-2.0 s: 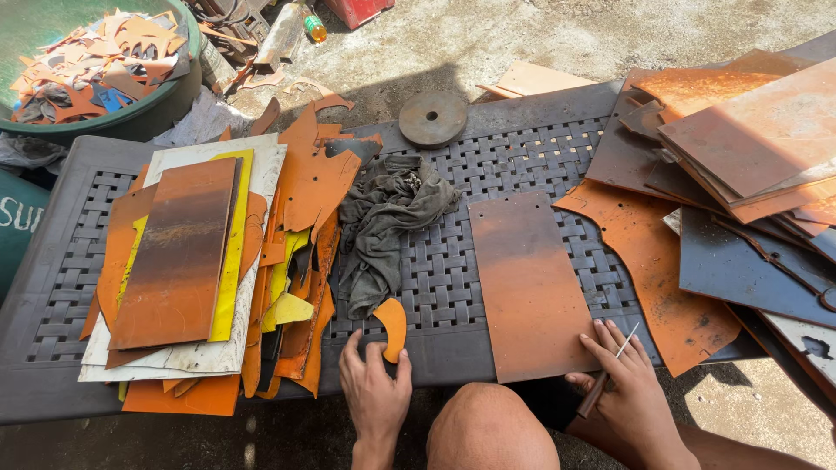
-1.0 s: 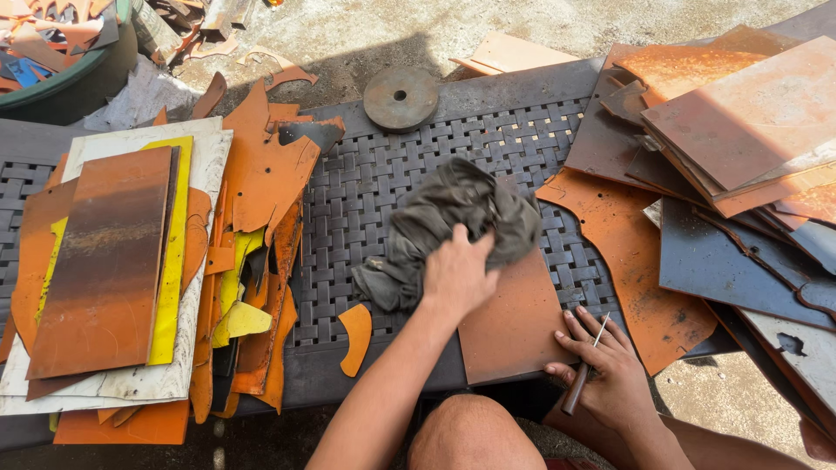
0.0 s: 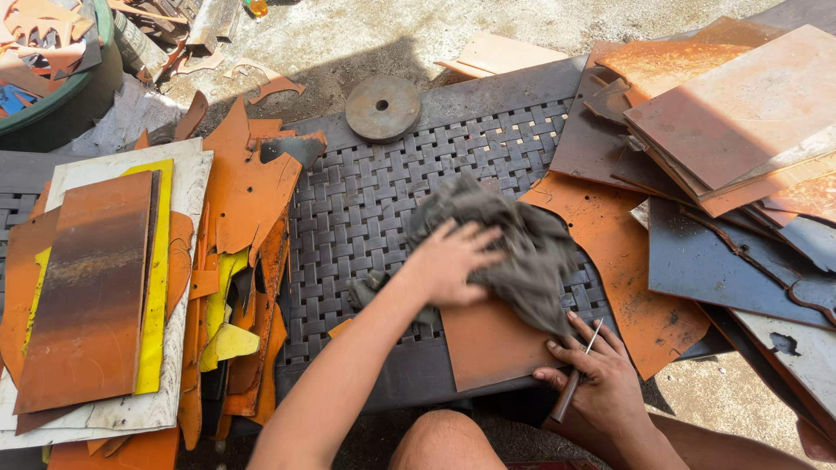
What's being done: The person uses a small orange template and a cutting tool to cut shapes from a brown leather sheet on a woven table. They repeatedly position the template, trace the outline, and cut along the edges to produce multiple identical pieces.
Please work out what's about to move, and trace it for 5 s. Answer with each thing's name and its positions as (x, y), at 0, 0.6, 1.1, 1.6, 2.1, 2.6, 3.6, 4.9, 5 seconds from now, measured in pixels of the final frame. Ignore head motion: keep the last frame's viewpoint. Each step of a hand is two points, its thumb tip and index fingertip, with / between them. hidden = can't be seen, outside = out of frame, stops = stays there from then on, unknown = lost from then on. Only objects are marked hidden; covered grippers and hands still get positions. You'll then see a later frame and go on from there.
dark gray-green rag: (496, 245) (495, 236) (306, 164) (359, 412) (330, 363) (515, 311) (349, 204) stops
brown rectangular sheet: (494, 313) (493, 310) (474, 301) (463, 320) (566, 260) (545, 384) (495, 361) (484, 337) (485, 340)
small curved orange template: (340, 330) (340, 330) (340, 330) (340, 330) (340, 330) (340, 330) (332, 371) (434, 324) (434, 331)
wooden-handled pointed scribing tool: (573, 377) (574, 382) (527, 276) (487, 217) (683, 334) (616, 332) (510, 329) (510, 315) (509, 314)
left hand: (478, 297)/(502, 255) (485, 280)/(498, 237) (294, 188)/(279, 165) (352, 442)/(351, 416) (334, 391)/(330, 345) (537, 382)/(550, 337) (363, 383)/(325, 357) (435, 343)/(439, 308) (436, 343)/(442, 310)
right hand: (539, 377)/(553, 348) (539, 379)/(553, 349) (494, 291)/(517, 249) (472, 259)/(493, 219) (627, 310)/(673, 331) (574, 418)/(608, 447) (475, 332)/(486, 289) (487, 293)/(496, 283) (486, 292)/(495, 285)

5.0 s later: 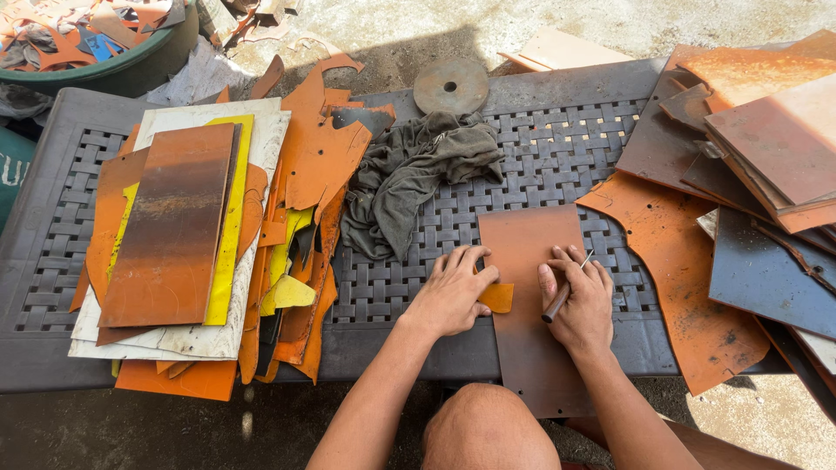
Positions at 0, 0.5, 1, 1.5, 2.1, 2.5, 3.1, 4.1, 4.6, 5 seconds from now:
small curved orange template: (495, 295) (494, 269) (495, 245) (489, 235) (488, 234) (489, 236) (489, 237) (487, 238) (500, 242) (503, 240)
wooden-handled pointed scribing tool: (562, 294) (560, 296) (525, 278) (520, 278) (520, 277) (521, 278) (521, 279) (518, 281) (568, 260) (547, 200)
left hand: (486, 313)/(494, 283) (472, 292)/(490, 262) (489, 260)/(485, 236) (487, 258)/(485, 236) (485, 258)/(484, 237) (469, 260)/(484, 235) (468, 260)/(484, 237) (485, 258)/(482, 237) (497, 245)/(492, 233) (501, 259)/(490, 238)
right hand: (541, 269)/(550, 265) (536, 279)/(547, 266) (496, 283)/(506, 249) (493, 275)/(501, 246) (490, 277)/(500, 246) (490, 278)/(501, 246) (489, 280)/(499, 248) (491, 276)/(497, 253) (553, 216)/(546, 229) (521, 189)/(512, 208)

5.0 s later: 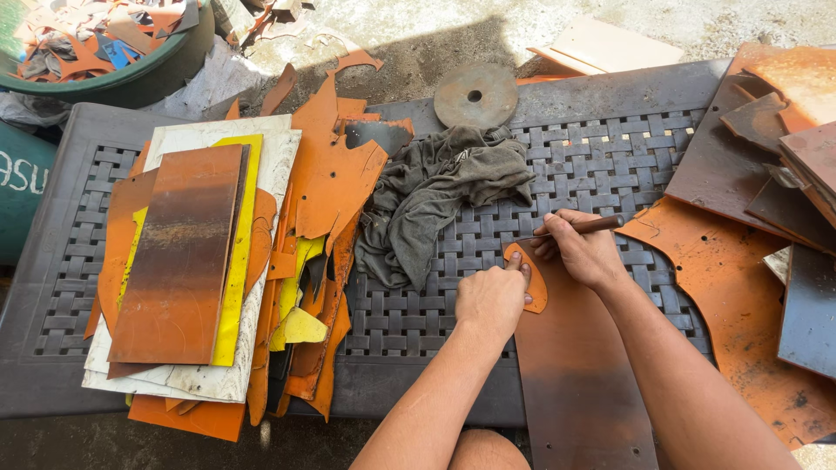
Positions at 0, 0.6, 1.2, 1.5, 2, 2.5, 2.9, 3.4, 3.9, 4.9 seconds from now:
small curved orange template: (530, 278) (531, 275) (530, 276) (531, 282) (538, 294) (507, 248) (524, 281) (521, 287) (525, 289) (523, 280)
wooden-handled pointed scribing tool: (581, 228) (575, 240) (560, 348) (615, 345) (570, 352) (627, 347) (539, 219) (511, 234) (494, 246) (494, 197)
left hand: (527, 293)/(515, 266) (525, 292)/(510, 283) (516, 280)/(511, 265) (509, 287)/(509, 278) (519, 282)/(520, 282) (522, 289)/(524, 287) (559, 315)/(555, 310) (569, 320)/(559, 313) (579, 310)/(563, 311) (556, 307)/(537, 296)
right hand: (551, 216)/(540, 234) (543, 229)/(543, 247) (540, 314)/(548, 326) (582, 311)/(563, 322) (532, 317)/(531, 331) (592, 303)/(588, 323) (499, 233)/(509, 252) (487, 260)/(506, 275) (485, 262)/(503, 260) (477, 216)/(498, 233)

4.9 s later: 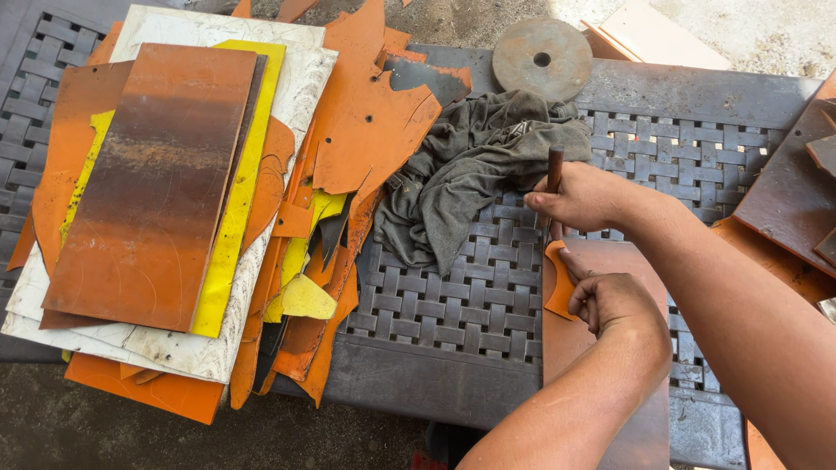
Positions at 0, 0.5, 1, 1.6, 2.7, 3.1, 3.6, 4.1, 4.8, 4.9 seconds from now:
small curved orange template: (560, 279) (558, 280) (559, 334) (586, 282) (598, 257) (598, 257) (599, 256) (597, 255) (596, 246) (591, 254)
wooden-handled pointed scribing tool: (554, 180) (689, 355) (636, 383) (628, 362) (634, 318) (634, 318) (635, 316) (633, 317) (634, 317) (661, 295)
left hand: (594, 315)/(573, 300) (571, 340)/(560, 332) (519, 326)/(528, 313) (570, 306)/(575, 269) (590, 291)/(590, 248) (589, 292)/(589, 248) (563, 279)/(588, 246) (565, 277)/(586, 247) (575, 276)/(577, 254) (574, 272)/(568, 251)
right hand: (529, 198)/(547, 222) (650, 323)/(646, 306) (621, 350)/(631, 341) (593, 347)/(616, 304) (595, 307)/(606, 272) (593, 308)/(604, 272) (595, 305)/(606, 271) (592, 305)/(603, 271) (601, 306)/(607, 272) (632, 267)/(625, 254)

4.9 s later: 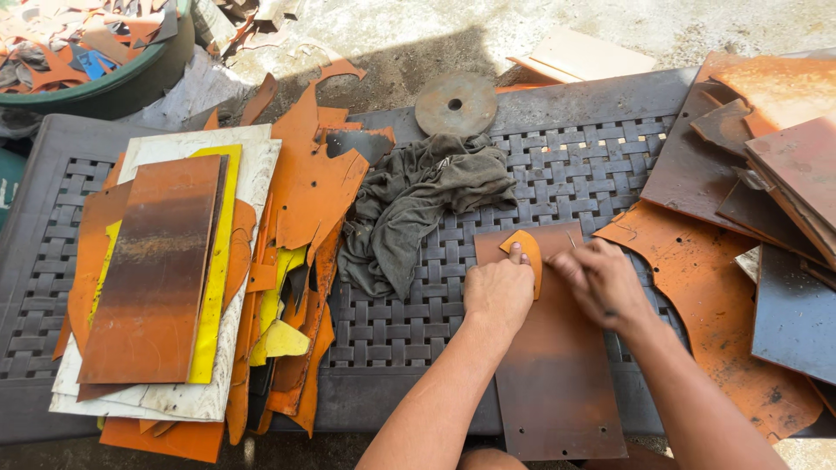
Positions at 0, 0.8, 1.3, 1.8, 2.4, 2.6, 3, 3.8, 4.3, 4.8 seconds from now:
small curved orange template: (529, 256) (528, 252) (527, 252) (531, 253) (528, 241) (527, 237) (525, 230) (532, 280) (527, 276) (525, 273)
wooden-handled pointed scribing tool: (590, 281) (579, 189) (589, 278) (583, 354) (551, 360) (549, 359) (584, 338) (524, 218) (521, 223) (495, 219)
left hand: (516, 274)/(512, 257) (515, 274)/(518, 248) (523, 268)/(515, 263) (518, 268)/(518, 270) (534, 268)/(534, 267) (536, 265)/(536, 265) (537, 266)/(539, 265) (566, 297)/(561, 297) (552, 300)/(549, 294) (563, 300)/(560, 296)
right hand: (557, 261)/(557, 251) (539, 187)/(539, 212) (554, 252)/(554, 272) (554, 324)/(547, 313) (523, 331)/(531, 311) (524, 330)/(530, 312) (562, 309)/(563, 304) (499, 242)/(516, 258) (498, 248)/(517, 262) (462, 232)/(493, 238)

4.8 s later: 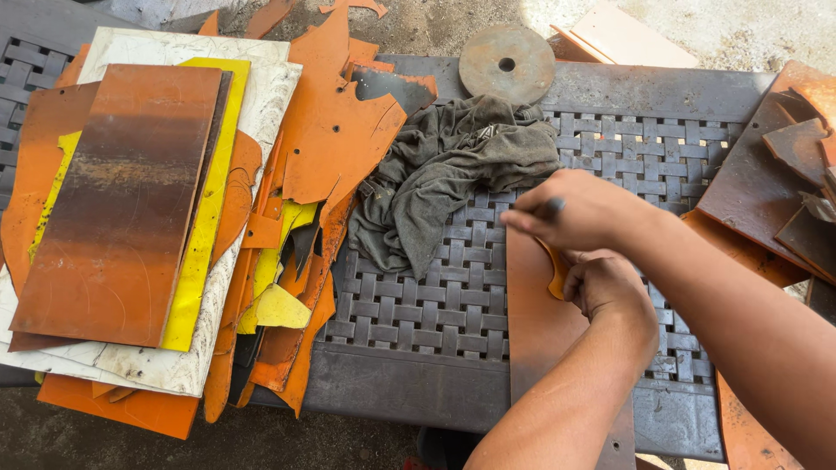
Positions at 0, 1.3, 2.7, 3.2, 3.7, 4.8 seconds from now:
small curved orange template: (555, 272) (531, 320) (604, 273) (607, 266) stops
wooden-handled pointed scribing tool: (549, 211) (635, 398) (635, 333) (638, 329) stops
left hand: (594, 307)/(589, 301) (542, 378)/(525, 352) (595, 304)/(585, 255) (597, 290)/(596, 257) (599, 289)/(596, 256) (587, 282)/(597, 254)
right hand: (509, 221)/(539, 232) (610, 375)/(623, 362) (602, 325)/(615, 286) (607, 313)/(618, 283) stops

